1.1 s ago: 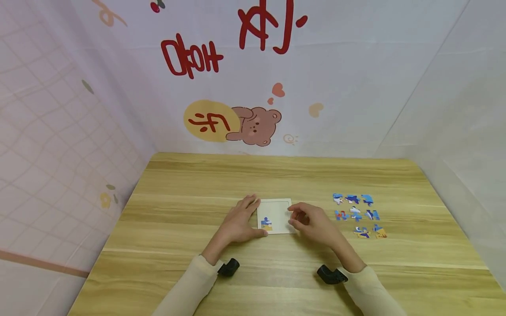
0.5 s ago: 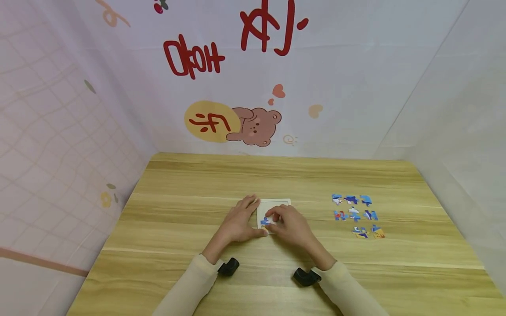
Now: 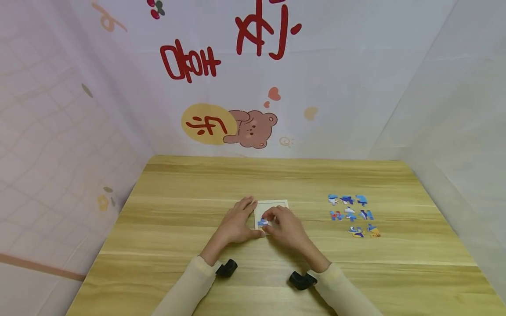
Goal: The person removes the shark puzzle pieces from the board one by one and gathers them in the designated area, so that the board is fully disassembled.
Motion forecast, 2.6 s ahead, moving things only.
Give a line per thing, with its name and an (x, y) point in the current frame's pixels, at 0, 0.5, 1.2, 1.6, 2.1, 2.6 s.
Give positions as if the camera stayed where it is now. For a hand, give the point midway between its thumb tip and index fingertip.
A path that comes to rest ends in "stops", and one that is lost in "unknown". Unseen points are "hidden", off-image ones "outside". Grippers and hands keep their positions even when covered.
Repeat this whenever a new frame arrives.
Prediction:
blue and yellow puzzle piece: (263, 224) (262, 224) (284, 217) (303, 215) (328, 219) (337, 229)
right hand: (263, 225) (263, 225) (286, 215) (305, 214) (331, 219) (341, 227)

